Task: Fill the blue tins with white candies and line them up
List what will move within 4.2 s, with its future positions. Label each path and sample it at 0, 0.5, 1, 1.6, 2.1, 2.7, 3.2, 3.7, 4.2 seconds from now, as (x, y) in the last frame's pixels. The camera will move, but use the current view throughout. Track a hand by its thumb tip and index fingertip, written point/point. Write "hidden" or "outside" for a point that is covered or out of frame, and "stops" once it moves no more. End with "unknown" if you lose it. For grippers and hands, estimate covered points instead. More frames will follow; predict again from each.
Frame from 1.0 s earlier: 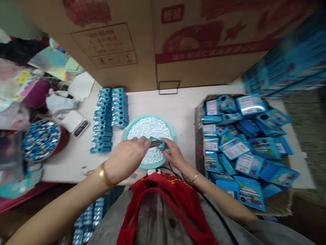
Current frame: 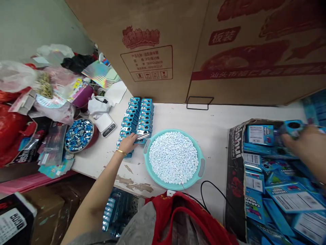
metal scoop: (143, 136) (157, 148) (172, 159) (178, 159) (186, 165) (176, 149) (174, 159) (185, 165) (175, 154)
blue candy tin: (290, 131) (217, 209) (215, 198) (197, 166) (188, 166) (201, 166) (196, 164) (188, 165) (205, 161)
right hand: (263, 130)/(297, 137) (227, 197)/(206, 179) (224, 191)/(198, 173) (191, 174)/(202, 156) (185, 170)/(190, 156) (194, 173)/(206, 159) (198, 170)/(201, 162) (193, 170)/(190, 162) (207, 167)/(210, 160)

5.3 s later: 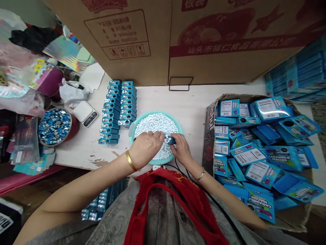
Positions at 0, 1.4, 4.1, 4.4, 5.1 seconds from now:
metal scoop: (166, 138) (162, 140) (156, 146) (158, 144) (154, 141)
blue candy tin: (169, 139) (167, 137) (123, 129) stops
blue candy tin: (294, 128) (294, 128) hidden hidden (163, 145)
left hand: (157, 139)/(160, 138) (152, 142)/(156, 139) (156, 149)/(158, 144) (155, 148)/(156, 143) (147, 148)/(149, 145)

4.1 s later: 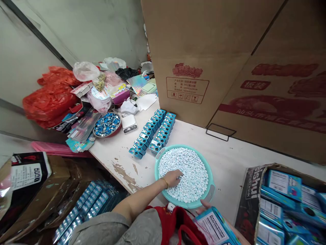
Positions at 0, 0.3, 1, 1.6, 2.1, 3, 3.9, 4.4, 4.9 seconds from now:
metal scoop: (181, 177) (185, 176) (187, 170) (189, 170) (189, 167) (199, 172) (184, 174) (195, 171) (178, 164)
blue candy tin: hidden hidden (195, 180) (195, 175) (214, 178) (202, 175) (217, 178) (200, 175) (212, 176)
left hand: (180, 180)/(183, 176) (180, 178)/(183, 174) (178, 174)/(181, 172) (179, 165)/(180, 166) (185, 170)/(188, 170) (192, 170)/(191, 172) (182, 176)/(184, 173) (185, 171)/(190, 169) (173, 165)/(175, 165)

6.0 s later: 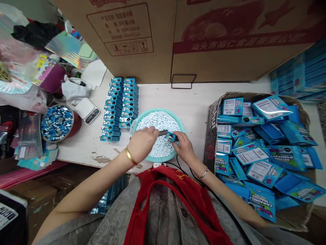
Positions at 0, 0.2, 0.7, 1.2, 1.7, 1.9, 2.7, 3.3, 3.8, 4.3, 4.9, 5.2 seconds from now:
metal scoop: (162, 133) (150, 134) (162, 140) (165, 138) (159, 134) (153, 136) (124, 124) (151, 150) (166, 144) (168, 140) (169, 138) (174, 140)
blue candy tin: (171, 137) (177, 133) (182, 133) (166, 137) (157, 142) (151, 143) (126, 127) (129, 132) stops
blue candy tin: (252, 120) (252, 120) (252, 120) (252, 120) (252, 120) (252, 120) (257, 121) (260, 121) (213, 176) (205, 175) (194, 141) (181, 140)
left hand: (152, 136)/(154, 136) (145, 137)/(148, 136) (156, 144)/(158, 140) (156, 140)/(157, 142) (153, 147)/(154, 139) (146, 145)/(146, 141) (123, 128)/(123, 127) (147, 152)/(148, 151) (165, 150)/(166, 148) (168, 143)/(168, 139) (163, 141)/(164, 137) (165, 144)/(166, 140)
right hand: (174, 141)/(171, 134) (179, 139)/(179, 132) (181, 137)/(183, 131) (171, 142)/(167, 135) (161, 147)/(159, 139) (156, 145)/(157, 131) (195, 139)/(195, 135) (244, 121)/(248, 115) (216, 165)/(210, 157) (209, 172)/(197, 161) (191, 145)/(194, 138) (184, 145)/(181, 136)

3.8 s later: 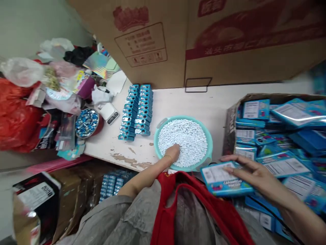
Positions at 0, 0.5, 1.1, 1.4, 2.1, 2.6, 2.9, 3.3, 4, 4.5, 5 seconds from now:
metal scoop: (179, 146) (181, 141) (181, 139) (185, 140) (173, 132) (184, 140) (185, 140) (193, 140) (183, 140) (187, 141) (184, 133)
blue candy tin: (226, 179) (217, 177) (207, 142) (193, 141) (208, 138) (212, 137) (199, 138) (193, 140) (208, 137) (195, 139) (195, 139)
left hand: (178, 152)/(179, 150) (181, 145)/(181, 141) (175, 141)/(176, 137) (176, 143)/(178, 140) (168, 134)/(171, 135) (176, 143)/(180, 139) (176, 143)/(179, 140) (183, 141)/(182, 142) (178, 145)/(184, 142) (177, 144)/(180, 141) (172, 136)/(174, 136)
right hand: (230, 168)/(225, 160) (221, 174)/(209, 162) (204, 147)/(208, 140) (196, 147)/(193, 137) (206, 142)/(210, 136) (209, 142)/(213, 136) (203, 145)/(200, 136) (198, 147)/(193, 137) (206, 142)/(210, 135) (201, 146)/(197, 136) (199, 146)/(197, 137)

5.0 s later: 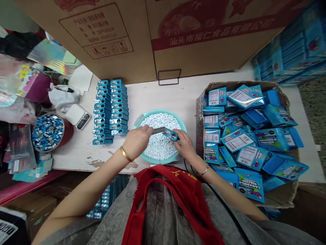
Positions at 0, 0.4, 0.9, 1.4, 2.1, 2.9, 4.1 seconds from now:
metal scoop: (158, 130) (160, 133) (162, 136) (165, 135) (114, 138) (124, 134) (159, 138)
blue candy tin: (170, 134) (181, 129) (176, 130) (168, 134) (122, 135) (119, 137) (119, 137)
blue candy tin: (237, 140) (237, 140) (237, 140) (237, 140) (238, 136) (202, 138) (182, 137)
left hand: (147, 135)/(150, 134) (157, 137)/(160, 136) (154, 141)/(157, 136) (157, 139)/(157, 140) (117, 143)/(118, 136) (122, 142)/(122, 137) (151, 142)/(156, 136)
right hand: (175, 139)/(171, 131) (181, 134)/(183, 127) (178, 135)/(178, 128) (172, 140)/(169, 131) (233, 126)/(243, 123) (203, 132)/(201, 132) (182, 142)/(184, 136)

